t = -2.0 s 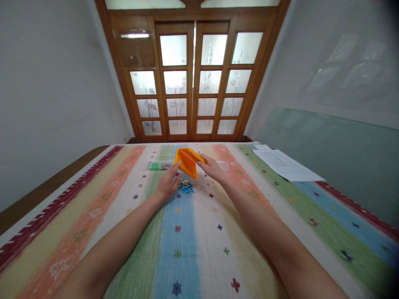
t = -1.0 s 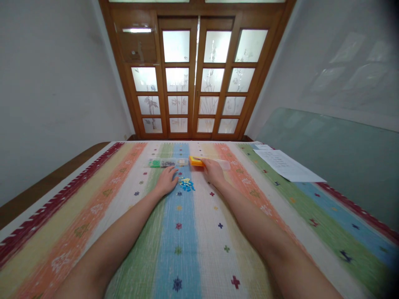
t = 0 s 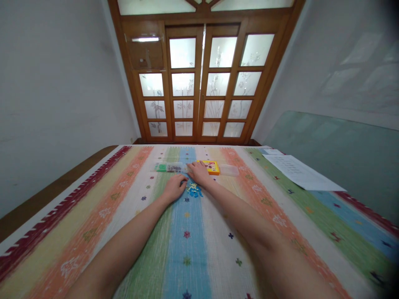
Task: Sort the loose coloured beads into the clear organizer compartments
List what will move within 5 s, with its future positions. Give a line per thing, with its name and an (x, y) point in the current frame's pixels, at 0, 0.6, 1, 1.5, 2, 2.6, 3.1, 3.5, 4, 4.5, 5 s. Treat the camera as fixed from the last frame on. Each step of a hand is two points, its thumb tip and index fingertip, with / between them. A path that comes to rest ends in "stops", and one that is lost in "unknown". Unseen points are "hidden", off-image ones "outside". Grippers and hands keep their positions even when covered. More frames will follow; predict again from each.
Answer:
small clear plastic box with label: (189, 168) (190, 178) (192, 178) (194, 174) (194, 176) (191, 175) (187, 168) (186, 167) hidden hidden hidden
clear plastic box for dark beads: (173, 168) (173, 168) (173, 168) (173, 168) (173, 168) (173, 168) (173, 168) (174, 168) (172, 169) (183, 173) (190, 176)
left hand: (186, 182)/(188, 182) (191, 182)/(190, 173) (191, 185)/(190, 171) (184, 183)/(189, 171) (184, 182)/(192, 172) (189, 182)/(189, 169) (175, 175)/(177, 171) (172, 175)/(174, 171) (167, 172)/(168, 169) (184, 176)/(181, 164) (191, 181)/(188, 168)
right hand: (189, 172)/(188, 166) (194, 184)/(191, 179) (199, 179)/(195, 175) (204, 177)/(200, 173) (200, 181)/(196, 178) (193, 185)/(191, 169) (191, 172)/(188, 165) (188, 170)/(186, 164) (173, 173)/(172, 164) (186, 179)/(184, 171) (197, 177)/(193, 175)

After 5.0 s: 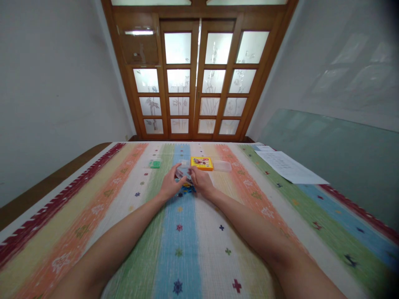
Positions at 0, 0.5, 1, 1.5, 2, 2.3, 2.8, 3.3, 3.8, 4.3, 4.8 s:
clear plastic box for dark beads: (183, 172) (185, 170) (184, 170) (183, 169) (181, 172) (179, 172) (174, 169) (165, 163) (166, 164) stops
clear plastic box for green beads: (155, 164) (155, 164) (155, 164) (155, 164) (155, 164) (155, 164) (155, 164) (155, 164) (155, 166) (150, 165) (177, 171)
left hand: (185, 177)/(182, 164) (177, 178)/(180, 162) (174, 173)/(181, 162) (173, 169)/(177, 159) (175, 167)/(180, 163) (179, 169)/(177, 165) (170, 165)/(172, 167) (153, 169)/(151, 163) (154, 170)/(152, 162) (153, 166)/(146, 160) (183, 176)/(178, 162)
right hand: (191, 173)/(186, 171) (198, 169)/(194, 166) (192, 182)/(187, 174) (191, 180)/(188, 169) (183, 186)/(182, 167) (185, 180)/(179, 173) (178, 175)/(173, 172) (171, 166)/(168, 165) (173, 170)/(170, 166) (176, 172)/(173, 166) (185, 177)/(181, 170)

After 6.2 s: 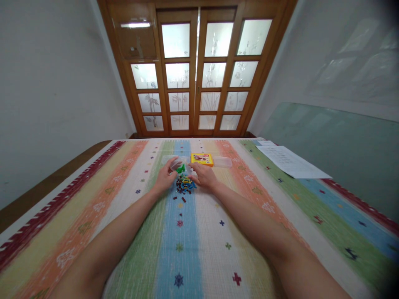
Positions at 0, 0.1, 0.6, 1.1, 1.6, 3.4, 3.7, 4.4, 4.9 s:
yellow plastic box with picture lid: (202, 159) (202, 159) (202, 159) (202, 159) (202, 159) (170, 158) (163, 157) stops
small clear plastic box with label: (184, 160) (184, 160) (184, 160) (184, 160) (184, 160) (154, 157) (148, 157) stops
clear plastic box for dark beads: (168, 159) (168, 159) (168, 159) (168, 159) (168, 159) (145, 156) (139, 156) stops
clear plastic box for green beads: (181, 167) (181, 167) (180, 167) (183, 167) (161, 158) (137, 156) (131, 155) stops
empty clear plastic box: (223, 162) (223, 162) (223, 162) (223, 162) (222, 162) (188, 159) (181, 158) stops
left hand: (176, 173)/(178, 158) (176, 173)/(178, 158) (176, 171)/(178, 159) (184, 170)/(181, 159) (165, 157)/(159, 152) (131, 160)/(128, 157) (130, 164)/(129, 161) (197, 192)/(194, 176) (197, 178)/(196, 178)
right hand: (188, 176)/(188, 166) (187, 177)/(187, 166) (188, 177)/(186, 164) (184, 175)/(185, 162) (217, 159)/(217, 159) (186, 166)/(185, 158) (180, 164)/(178, 157) (203, 172)/(200, 175) (204, 170)/(201, 173)

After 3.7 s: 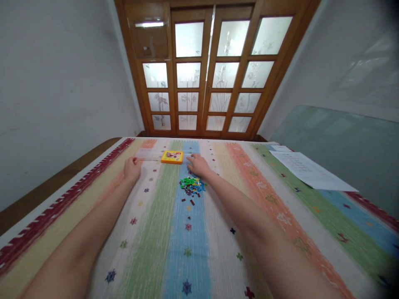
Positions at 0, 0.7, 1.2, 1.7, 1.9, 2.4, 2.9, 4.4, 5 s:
pile of coloured beads: (192, 186) (197, 186) (189, 184) hidden hidden hidden (158, 179) (154, 177) (154, 177)
left hand: (139, 162)/(138, 159) (206, 195)/(203, 178) (206, 181)/(205, 180) (193, 177)/(192, 177) (184, 175)/(183, 176) (170, 174)/(169, 176) (158, 167)/(161, 169) (194, 189)/(195, 180) (189, 183)/(190, 177)
right hand: (188, 165)/(187, 158) (212, 175)/(209, 177) (214, 173)/(210, 175) (213, 173)/(210, 176) (213, 174)/(210, 176) (193, 189)/(190, 180) (165, 184)/(162, 179) (203, 189)/(200, 183) (203, 191)/(200, 182)

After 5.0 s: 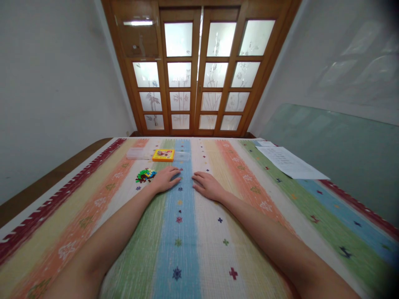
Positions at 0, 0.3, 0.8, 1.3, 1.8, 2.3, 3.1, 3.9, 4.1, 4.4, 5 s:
left hand: (181, 179)/(182, 173) (189, 188)/(188, 175) (189, 189)/(188, 174) unknown

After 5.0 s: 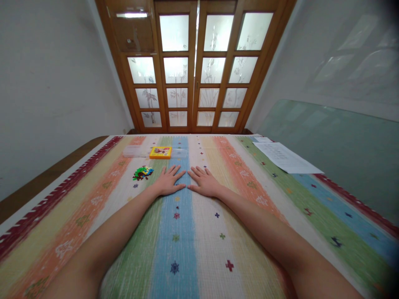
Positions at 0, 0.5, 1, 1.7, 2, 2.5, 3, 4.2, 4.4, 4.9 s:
yellow plastic box with picture lid: (161, 153) (161, 153) (161, 153) (161, 153) (161, 153) (163, 153) (191, 154) stops
small clear plastic box with label: (145, 152) (145, 152) (145, 152) (145, 152) (145, 152) (147, 153) (175, 154) stops
clear plastic box for dark beads: (137, 151) (137, 151) (137, 151) (137, 151) (137, 151) (139, 151) (166, 153) (166, 154) (166, 154) hidden
clear plastic box for green beads: (128, 151) (128, 151) (128, 151) (128, 151) (129, 150) (132, 151) (158, 153) (152, 155) (152, 154) hidden
empty clear plastic box: (180, 153) (180, 153) (180, 153) (180, 153) (180, 153) (181, 154) (211, 155) stops

